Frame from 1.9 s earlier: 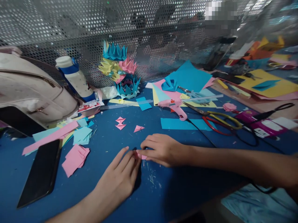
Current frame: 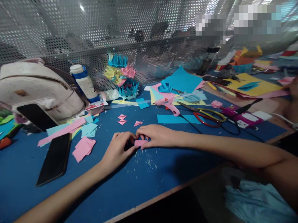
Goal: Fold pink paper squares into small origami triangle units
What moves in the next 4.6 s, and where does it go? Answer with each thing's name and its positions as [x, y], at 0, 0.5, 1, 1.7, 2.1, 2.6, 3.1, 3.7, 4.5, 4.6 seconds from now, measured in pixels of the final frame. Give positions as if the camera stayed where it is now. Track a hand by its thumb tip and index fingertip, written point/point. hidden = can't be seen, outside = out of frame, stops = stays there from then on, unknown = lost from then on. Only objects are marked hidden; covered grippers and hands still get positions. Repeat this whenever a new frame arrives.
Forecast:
left hand: [137, 145]/[136, 142] [137, 141]/[135, 140] [138, 142]/[139, 140] [136, 142]/[137, 139] [133, 144]/[140, 146] [131, 148]/[139, 148] [136, 149]/[141, 146] [138, 148]/[140, 147] stops
right hand: [141, 149]/[139, 140] [143, 136]/[136, 132] [143, 141]/[145, 139] [142, 142]/[143, 141] [146, 146]/[142, 145] [146, 149]/[142, 147] [146, 151]/[143, 149] stops

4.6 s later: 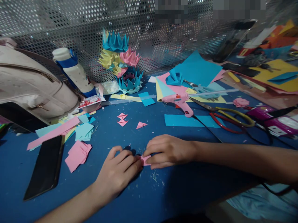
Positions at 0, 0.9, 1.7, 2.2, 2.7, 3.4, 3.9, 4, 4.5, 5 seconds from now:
small pink paper square: [145, 160] [141, 163] [144, 162] [145, 157] [143, 153] [141, 156] [141, 153] [142, 155] [144, 151] [142, 153]
left hand: [141, 163]/[144, 161] [140, 180]/[144, 170] [147, 169]/[142, 158] [144, 159]/[141, 154] [141, 151]/[137, 150] [134, 156]/[144, 162] [131, 151]/[141, 158] [133, 152]/[143, 160] [134, 165]/[147, 161] [133, 166]/[142, 157]
right hand: [151, 169]/[147, 163] [141, 173]/[134, 158] [148, 174]/[149, 156] [147, 148]/[149, 153] [145, 149]/[151, 153] [146, 154]/[140, 142] [146, 155]/[138, 139] [146, 152]/[139, 141] [148, 149]/[140, 143] [142, 146]/[142, 147]

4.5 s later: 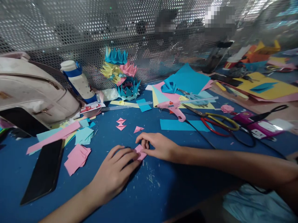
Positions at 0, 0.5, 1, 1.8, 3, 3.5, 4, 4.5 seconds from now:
small pink paper square: [141, 152] [139, 154] [138, 154] [139, 154] [139, 157] [139, 159] [137, 161] [140, 157]
left hand: [131, 165]/[143, 161] [131, 167]/[139, 159] [130, 166]/[138, 157] [129, 166]/[138, 153] [126, 165]/[139, 156] [126, 163]/[140, 158] [119, 160]/[132, 160] [129, 180]/[142, 175]
right hand: [144, 151]/[137, 145] [139, 148]/[139, 149] [143, 148]/[137, 149] [144, 148]/[137, 151] [144, 151]/[142, 150] [140, 153]/[140, 151] [138, 152]/[136, 153] [134, 154]/[131, 158]

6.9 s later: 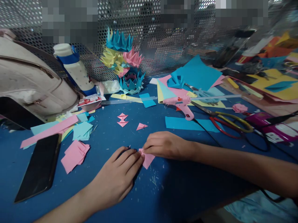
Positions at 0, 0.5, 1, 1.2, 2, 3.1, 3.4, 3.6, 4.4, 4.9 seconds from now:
small pink paper square: [147, 158] [147, 158] [146, 159] [145, 159] [147, 161] [145, 164] [146, 162] [145, 160] stops
left hand: [132, 172]/[146, 158] [131, 172]/[147, 156] [132, 174]/[147, 157] [131, 174]/[146, 157] [128, 174]/[145, 162] [132, 182]/[147, 173] [132, 179]/[146, 168] [133, 178]/[146, 168] [133, 176]/[147, 162] [132, 175]/[146, 163]
right hand: [147, 153]/[145, 154] [149, 156]/[145, 155] [144, 158]/[140, 151] [146, 159]/[140, 151] [146, 154]/[146, 151] [142, 154]/[135, 158] [141, 155]/[136, 160] [140, 155]/[136, 152] [146, 156]/[142, 156] [147, 155]/[143, 155]

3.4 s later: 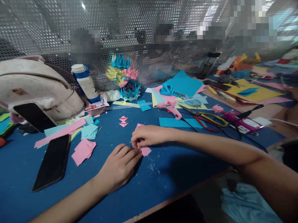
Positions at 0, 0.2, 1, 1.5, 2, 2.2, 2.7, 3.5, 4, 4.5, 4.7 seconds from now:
left hand: [134, 162]/[145, 154] [134, 162]/[145, 154] [135, 162]/[145, 151] [134, 161]/[144, 151] [134, 161]/[145, 151] [135, 161]/[145, 151] [136, 161]/[146, 151] [135, 161]/[146, 152] [139, 151]/[144, 150] [142, 149]/[139, 147] [142, 150]/[138, 147]
right hand: [140, 146]/[137, 150] [140, 146]/[136, 144] [144, 146]/[141, 147] [145, 144]/[142, 146] [145, 145]/[143, 147] [146, 145]/[143, 148] [145, 145]/[139, 145] [143, 145]/[139, 144] [145, 142]/[147, 145] [143, 147]/[146, 145] [144, 146]/[146, 146]

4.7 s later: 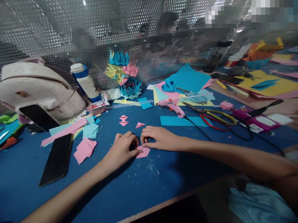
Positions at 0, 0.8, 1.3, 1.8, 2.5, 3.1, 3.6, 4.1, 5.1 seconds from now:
left hand: [141, 149]/[137, 147] [140, 150]/[137, 149] [140, 150]/[137, 149] [140, 150]/[139, 149] [141, 149]/[139, 148] [140, 150]/[139, 149] [139, 152]/[137, 153] [133, 150]/[139, 145] [136, 162]/[144, 154]
right hand: [143, 146]/[145, 145] [141, 148]/[142, 145] [141, 149]/[142, 147] [140, 148]/[141, 146] [142, 147]/[142, 148] [143, 151]/[141, 149] [143, 151]/[144, 149] [147, 146]/[143, 146] [143, 149]/[145, 149]

